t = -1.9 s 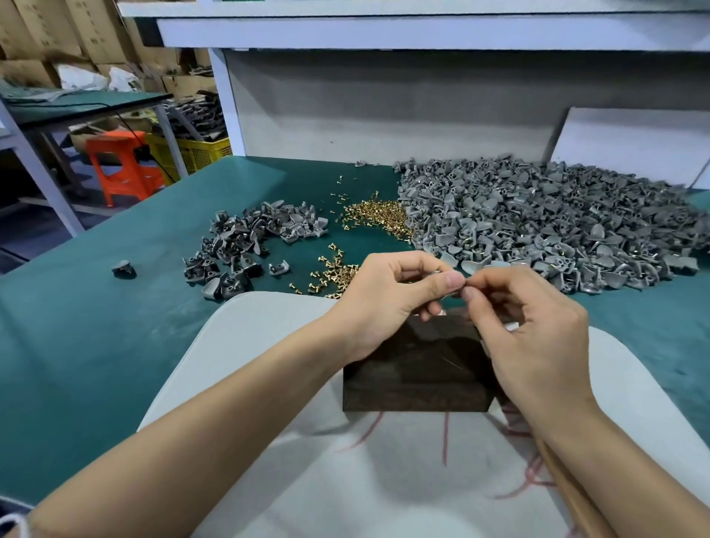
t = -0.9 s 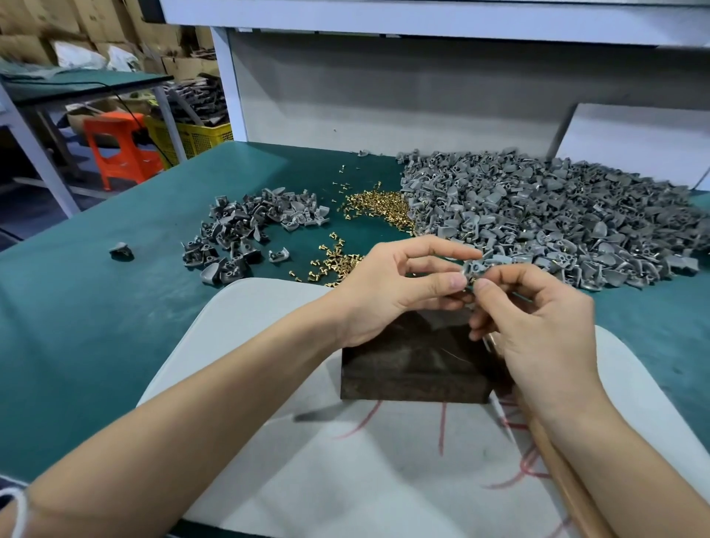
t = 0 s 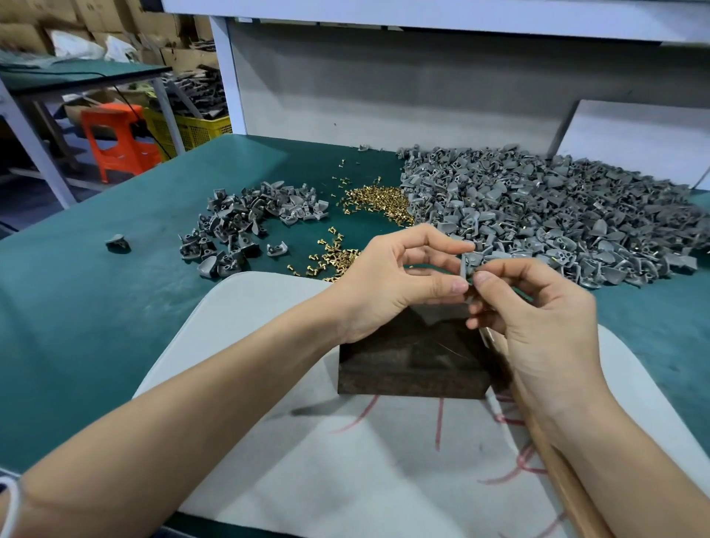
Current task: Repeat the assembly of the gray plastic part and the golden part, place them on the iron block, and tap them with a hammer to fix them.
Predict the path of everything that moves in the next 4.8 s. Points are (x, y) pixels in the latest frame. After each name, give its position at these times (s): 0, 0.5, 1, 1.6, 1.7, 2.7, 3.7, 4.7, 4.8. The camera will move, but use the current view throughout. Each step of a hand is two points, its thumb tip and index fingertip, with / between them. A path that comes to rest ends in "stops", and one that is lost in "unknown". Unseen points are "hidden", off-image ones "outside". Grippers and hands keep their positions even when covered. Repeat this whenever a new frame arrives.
left hand: (460, 293)/(470, 256) (459, 298)/(464, 265) (462, 299)/(464, 270) (463, 297)/(463, 264) (463, 298)/(462, 265) (462, 297)/(469, 262) (462, 298)/(467, 267) stops
right hand: (471, 272)/(471, 272) (469, 276)/(471, 282) (472, 278)/(475, 284) (481, 274)/(480, 278) (480, 276)/(477, 278) stops

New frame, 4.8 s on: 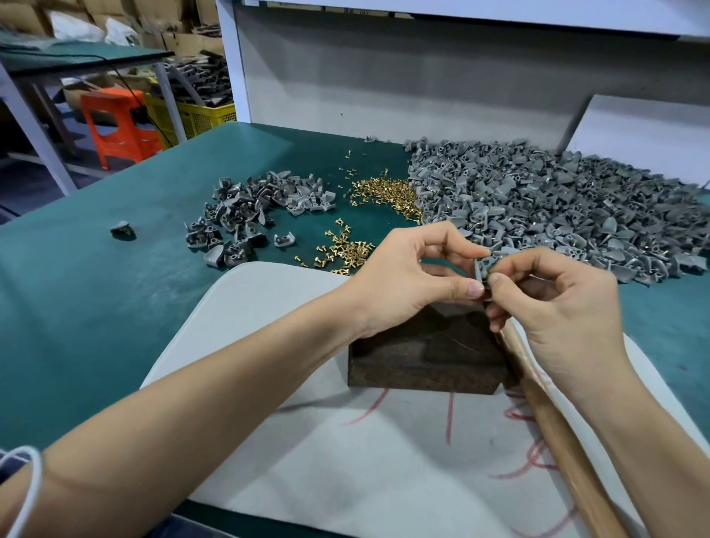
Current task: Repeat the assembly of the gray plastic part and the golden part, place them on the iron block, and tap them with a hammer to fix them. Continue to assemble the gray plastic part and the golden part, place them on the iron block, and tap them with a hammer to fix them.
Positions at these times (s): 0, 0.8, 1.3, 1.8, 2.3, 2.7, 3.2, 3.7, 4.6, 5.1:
hammer with wooden handle: (556, 430) (562, 445) (651, 417) (608, 454) (580, 492) (547, 500) (554, 480) (555, 469) (541, 486) (559, 411)
small gray plastic part: (483, 271) (453, 265) (425, 318) (425, 317) (423, 316) (422, 314) (424, 310) (418, 315) (419, 310) (424, 311)
left hand: (477, 294)/(482, 262) (454, 275)/(438, 260) (416, 313)/(414, 310) (413, 314)/(409, 311) (410, 313)/(407, 316) (410, 314)/(407, 316) (412, 315)/(407, 319) (411, 318)/(398, 312) (412, 317)/(399, 315) (412, 307)/(408, 315)
right hand: (484, 272)/(491, 276) (491, 311)/(514, 324) (523, 263)/(530, 294) (456, 256)/(491, 302) (457, 272)/(478, 319) (457, 265)/(469, 314) (457, 258)/(467, 298) (451, 278)/(474, 333) (456, 271)/(468, 321) (509, 256)/(503, 282)

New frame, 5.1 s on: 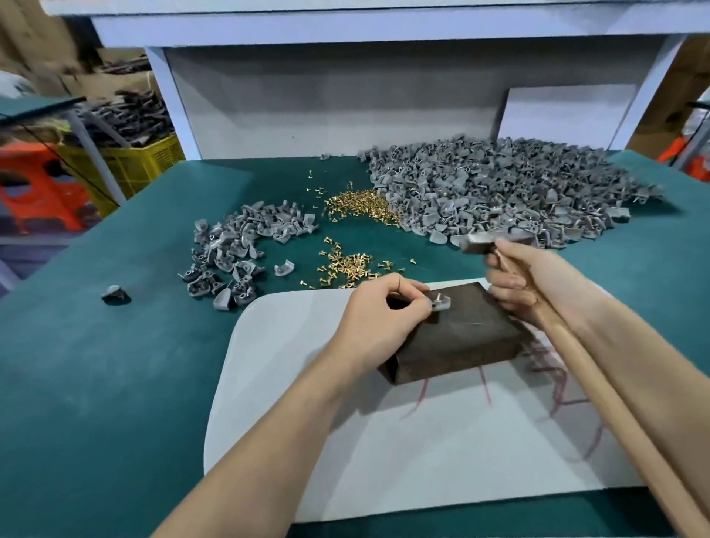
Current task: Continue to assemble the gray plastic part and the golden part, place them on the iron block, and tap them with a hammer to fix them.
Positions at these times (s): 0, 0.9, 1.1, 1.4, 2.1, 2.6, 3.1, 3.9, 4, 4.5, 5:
hammer with wooden handle: (571, 355) (562, 378) (568, 399) (568, 399) (568, 399) (568, 399) (643, 368) (649, 393) (646, 393) (623, 405) (611, 422)
left hand: (427, 302)/(428, 310) (432, 310)/(425, 307) (431, 311)/(425, 306) (438, 310)/(425, 308) (440, 315)/(416, 323) (437, 310)/(430, 316) (432, 310)/(436, 308) (431, 310)/(430, 309) stops
right hand: (493, 240)/(495, 263) (501, 273)/(527, 287) (448, 288)/(442, 286) (443, 292)/(435, 295) (433, 283)/(433, 296) (470, 260)/(478, 270) (525, 312)/(538, 321) (495, 255)/(523, 260) (489, 260)/(513, 266) (472, 273)/(492, 281) (477, 283)/(498, 291)

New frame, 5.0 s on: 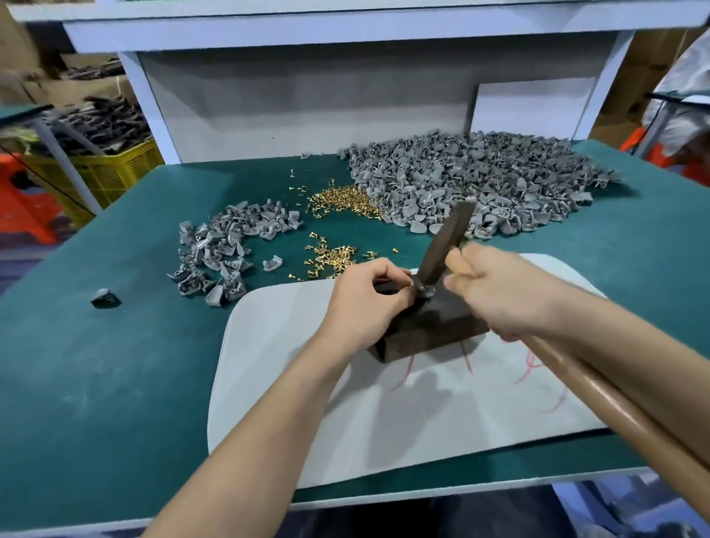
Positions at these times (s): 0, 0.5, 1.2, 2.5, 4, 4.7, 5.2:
hammer with wooden handle: (566, 366) (552, 329) (517, 356) stops
small gray plastic part: (425, 291) (427, 284) (428, 248) hidden hidden hidden hidden
small gray plastic part: hidden hidden hidden hidden hidden (417, 242) (435, 240)
left hand: (412, 293)/(412, 290) (416, 286)/(418, 292) (422, 246)/(418, 251) (328, 223)/(344, 241) (418, 243)/(420, 255) (419, 258)/(418, 229) (429, 255)/(437, 223)
right hand: (452, 263)/(471, 268) (462, 246)/(471, 256) (460, 263)/(479, 281) (457, 257)/(479, 280) (428, 252)/(431, 254) (435, 250)/(432, 254) (440, 246)/(442, 245)

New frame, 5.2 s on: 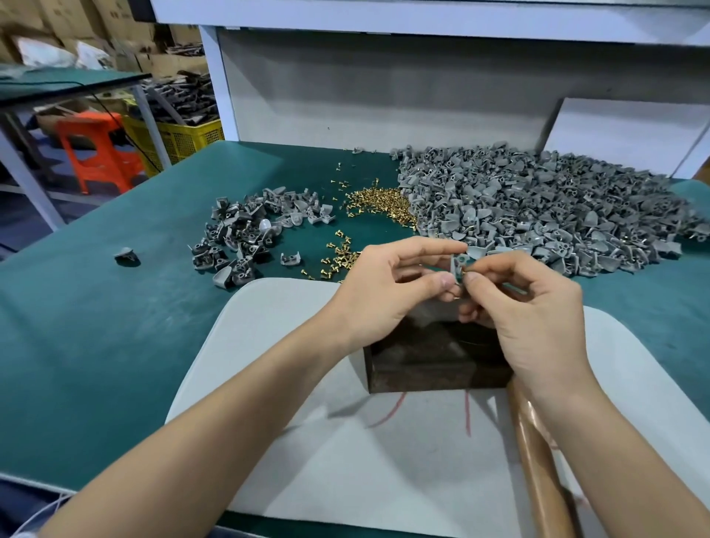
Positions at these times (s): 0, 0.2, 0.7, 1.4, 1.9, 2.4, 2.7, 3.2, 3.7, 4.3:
small gray plastic part: (459, 266) (459, 268) (457, 273) (456, 276) (458, 281) (458, 274) (457, 273) (456, 279) stops
left hand: (449, 283)/(466, 247) (449, 283)/(462, 250) (451, 287)/(463, 258) (451, 290)/(460, 264) (453, 296)/(459, 270) (453, 289)/(458, 260) (453, 289)/(458, 259) (449, 290)/(461, 261) (449, 291)/(465, 255) (452, 296)/(461, 268)
right hand: (465, 275)/(466, 274) (465, 272)/(467, 272) (460, 276)/(464, 281) (459, 280)/(465, 286) (460, 286)/(469, 294) (467, 274)/(467, 282) (474, 274)/(465, 279) (462, 285)/(459, 288) (461, 291)/(461, 297) (529, 251)/(514, 271)

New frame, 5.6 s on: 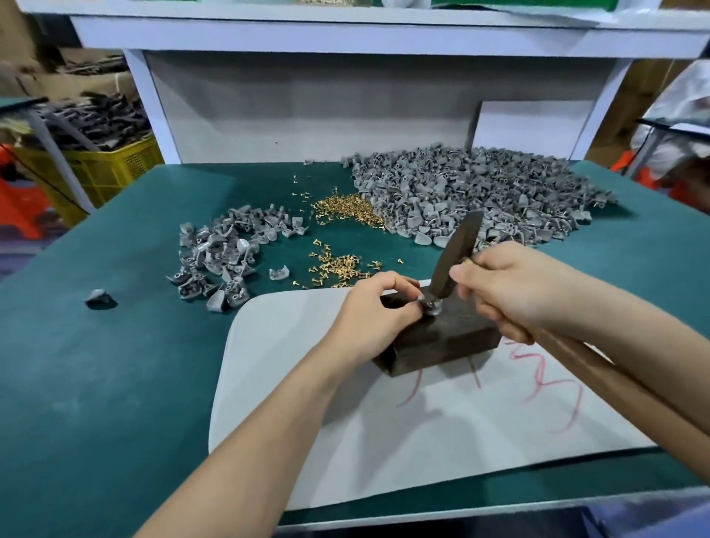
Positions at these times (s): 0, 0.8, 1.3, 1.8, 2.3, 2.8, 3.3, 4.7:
hammer with wooden handle: (571, 355) (570, 355) (560, 371) (574, 361) (573, 328) (536, 359) (532, 368) (537, 376)
small gray plastic part: (430, 305) (432, 306) (428, 306) (431, 305) (432, 303) (433, 299) (463, 199) hidden
left hand: (420, 306)/(422, 303) (419, 306)/(421, 304) (419, 308)/(421, 306) (420, 307)/(423, 305) (423, 304)/(425, 303) (422, 298)/(423, 306) (458, 203)/(460, 207) (447, 254)/(447, 233)
right hand: (449, 267)/(463, 297) (457, 252)/(479, 282) (452, 265)/(472, 300) (455, 259)/(480, 293) (482, 228)/(488, 257) (484, 252)/(480, 272) (484, 270)/(496, 293) (452, 260)/(451, 249)

